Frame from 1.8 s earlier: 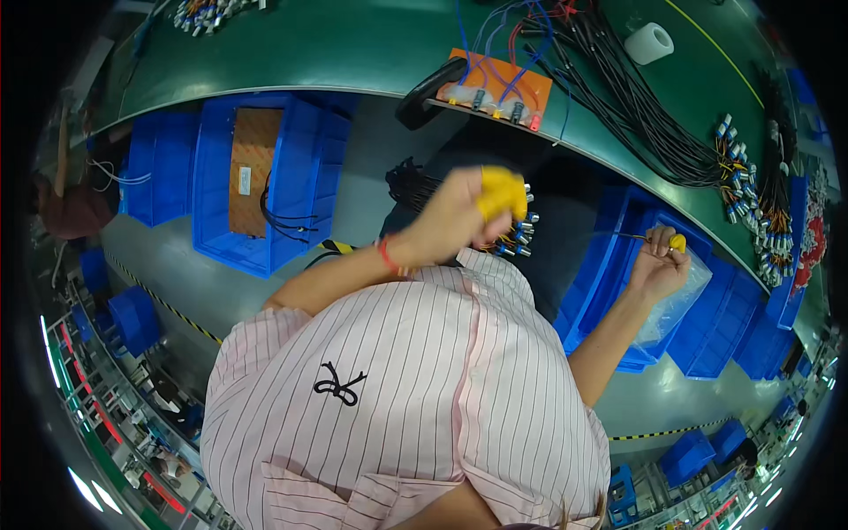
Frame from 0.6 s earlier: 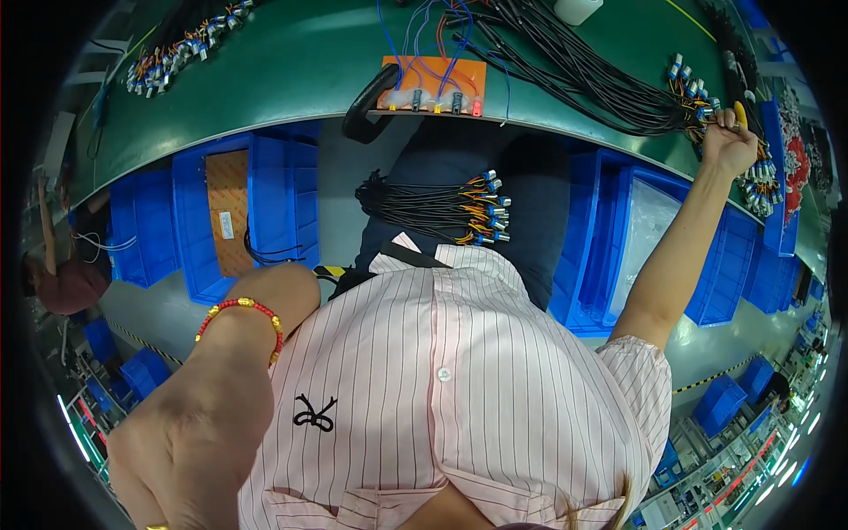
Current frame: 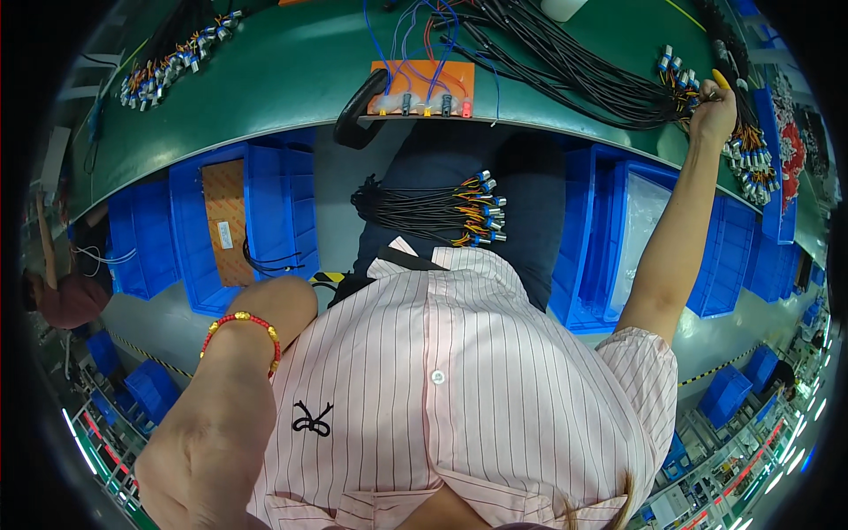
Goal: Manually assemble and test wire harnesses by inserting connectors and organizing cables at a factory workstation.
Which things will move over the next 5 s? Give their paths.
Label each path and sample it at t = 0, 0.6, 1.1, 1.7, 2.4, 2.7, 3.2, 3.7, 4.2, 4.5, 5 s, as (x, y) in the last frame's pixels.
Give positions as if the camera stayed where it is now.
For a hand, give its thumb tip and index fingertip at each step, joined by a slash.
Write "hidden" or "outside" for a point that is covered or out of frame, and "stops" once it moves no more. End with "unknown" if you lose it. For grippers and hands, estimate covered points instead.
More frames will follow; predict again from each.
black cable with metal connector: hidden hidden (452, 190) (524, 164) (521, 207) (518, 207) (514, 212) (518, 210) (577, 204) (625, 123) (604, 116)
left hand: outside outside (440, 197)/(445, 180) (425, 164)/(432, 155) (423, 144)/(447, 140) (420, 137)/(445, 136) (417, 129)/(438, 128) (422, 119)/(445, 131) (482, 122)/(509, 131) (520, 38)/(511, 3) (433, 195)/(431, 184)
right hand: (716, 88)/(710, 71) (527, 168)/(526, 151) (473, 194)/(475, 184) (680, 197)/(674, 191) (648, 193)/(643, 187) (644, 188)/(638, 181) (640, 184)/(633, 176) (648, 193)/(644, 188) (718, 211)/(715, 203) (765, 187)/(764, 170) (739, 115)/(732, 100)

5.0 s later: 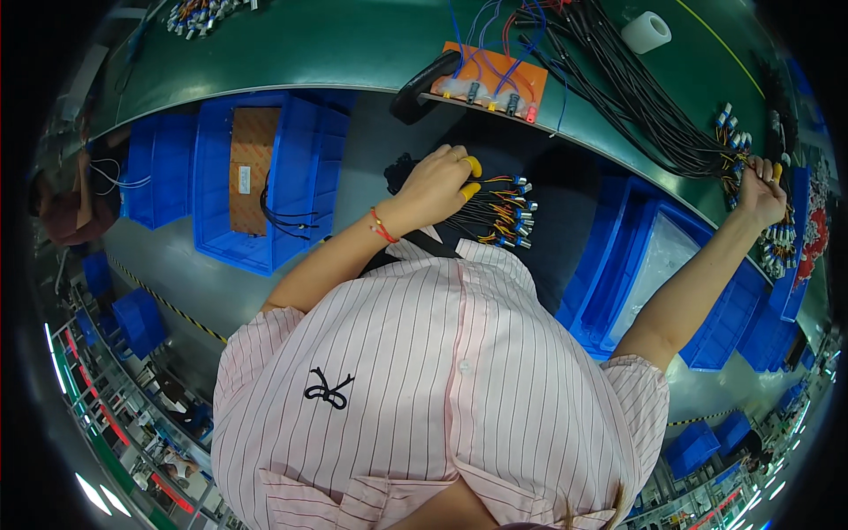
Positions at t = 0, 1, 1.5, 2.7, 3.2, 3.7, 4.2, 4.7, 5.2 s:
black cable with metal connector: hidden (534, 174) (504, 194) (544, 241) (543, 232) (545, 237) (546, 230) (554, 236) (639, 202)
left hand: (470, 187)/(471, 175) (494, 175)/(508, 166) (519, 207)/(528, 197) (472, 131)/(497, 135) (477, 128)/(505, 134) (476, 122)/(492, 125) (483, 107)/(508, 118) (495, 139)/(510, 155) (594, 80)/(613, 76)
right hand: (776, 188)/(773, 172) (636, 216)/(628, 194) (540, 216)/(539, 189) (688, 242)/(677, 244) (673, 242)/(668, 230) (668, 234)/(662, 213) (671, 248)/(670, 238) (674, 251)/(673, 242) (752, 280)/(758, 262)

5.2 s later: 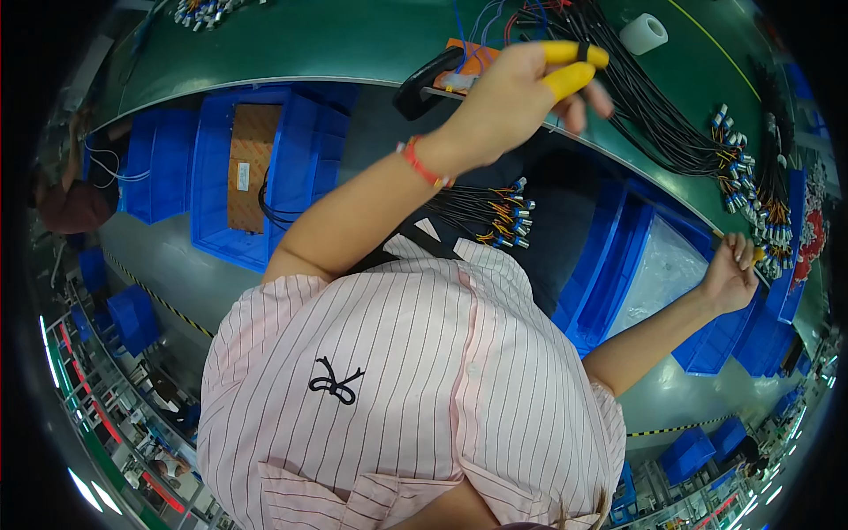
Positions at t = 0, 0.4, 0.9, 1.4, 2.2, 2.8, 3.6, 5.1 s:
black cable with metal connector: (636, 199) (649, 158) (650, 155) hidden hidden hidden hidden hidden
black cable with metal connector: hidden hidden hidden hidden (559, 169) (547, 215) (538, 221) (538, 220)
left hand: (591, 76)/(610, 73) (567, 128)/(588, 105) (470, 204)/(474, 190) (483, 199)/(485, 189) (467, 145)/(475, 130) (471, 131)/(498, 131) (490, 134)/(503, 132) (480, 113)/(504, 121)
right hand: (748, 277)/(754, 259) (774, 235)/(773, 222) (773, 186)/(772, 165) (757, 152)/(765, 154) (710, 250)/(706, 242) (673, 248)/(668, 240) (659, 223)/(652, 223) (652, 218)/(645, 218)

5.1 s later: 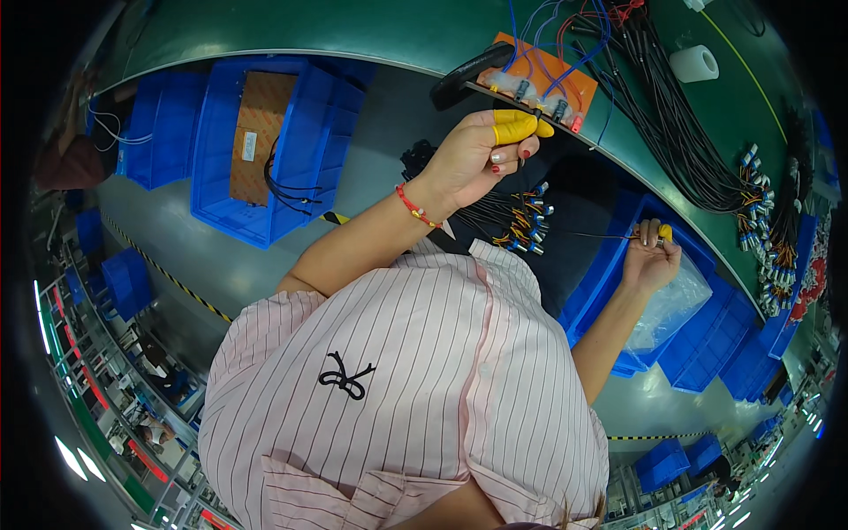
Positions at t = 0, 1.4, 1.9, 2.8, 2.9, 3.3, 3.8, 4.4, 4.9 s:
black cable with metal connector: (559, 231) (682, 194) (665, 183) hidden hidden hidden hidden hidden hidden
black cable with metal connector: hidden hidden hidden hidden hidden hidden (493, 188) (572, 197) (575, 189)
large bundle of black cables: (673, 142) (673, 142) (673, 142) (678, 135) (681, 125) (688, 122) (687, 135) stops
left hand: (519, 116)/(542, 127) (674, 103)/(672, 62) (494, 199)/(504, 179) (493, 195)/(497, 190) (493, 195)/(497, 189) (490, 194)/(497, 191) (513, 199)/(517, 188) (504, 167)/(516, 156) (516, 139)/(541, 134)
right hand: (668, 242)/(661, 241) (767, 304)/(771, 291) (784, 250)/(785, 232) (661, 153)/(693, 133) (674, 149)/(698, 136) (692, 145)/(714, 137) (567, 230)/(566, 219) (683, 284)/(677, 275) (667, 285)/(669, 272)

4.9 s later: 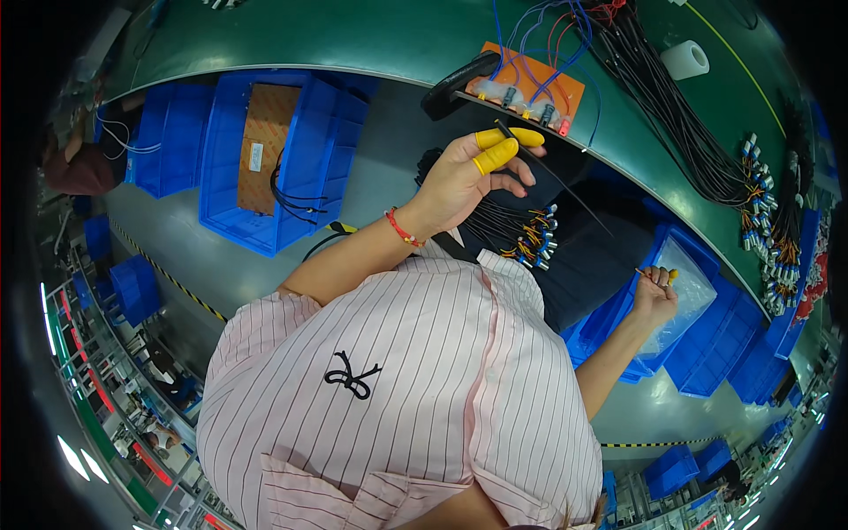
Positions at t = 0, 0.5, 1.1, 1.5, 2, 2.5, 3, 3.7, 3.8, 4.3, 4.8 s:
black cable with metal connector: (572, 193) (565, 226) (557, 224) (557, 226) (561, 225) (590, 265) (680, 176) (665, 166) (665, 163) hidden hidden
left hand: (507, 145)/(532, 140) (508, 139)/(536, 148) (509, 129)/(532, 147) (509, 132)/(530, 140) (515, 115)/(534, 137) (542, 213)/(543, 234) (638, 87)/(640, 68) (496, 218)/(503, 204) (499, 214)/(506, 204) (497, 210)/(503, 203) (495, 175)/(503, 163)
right hand: (670, 288)/(672, 275) (666, 278)/(665, 266) (665, 272)/(663, 257) (665, 266)/(663, 249) (669, 272)/(666, 267) (689, 282)/(686, 281) (769, 296)/(769, 286) (777, 224)/(776, 211) (775, 211)/(774, 196) (696, 194)/(701, 170) (673, 255)/(668, 243)

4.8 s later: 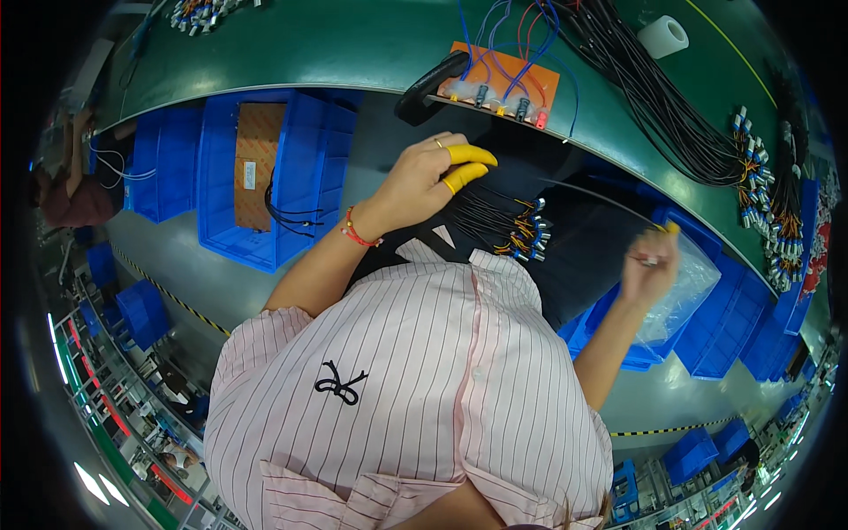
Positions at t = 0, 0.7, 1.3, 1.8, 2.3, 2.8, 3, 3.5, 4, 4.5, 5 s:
black cable with metal connector: (538, 179) (555, 217) (551, 237) (551, 239) (547, 239) (552, 239) (551, 239) (621, 227) (659, 162) (657, 151) hidden
left hand: (479, 174)/(486, 162) (476, 135)/(506, 128) (489, 135)/(507, 139) (488, 131)/(507, 133) (489, 122)/(508, 126) (498, 116)/(517, 131) (501, 128)/(517, 145) (588, 108)/(605, 101) (515, 192)/(528, 181) (496, 209)/(504, 190) (487, 215)/(492, 207)
right hand: (670, 240)/(665, 228) (682, 268)/(679, 257) (679, 250)/(674, 238) (677, 247)/(672, 229) (676, 238)/(670, 217) (678, 253)/(674, 250) (678, 254)/(674, 252) (742, 294)/(744, 285) (777, 250)/(777, 233) (777, 195)/(774, 171) (763, 162)/(764, 149)

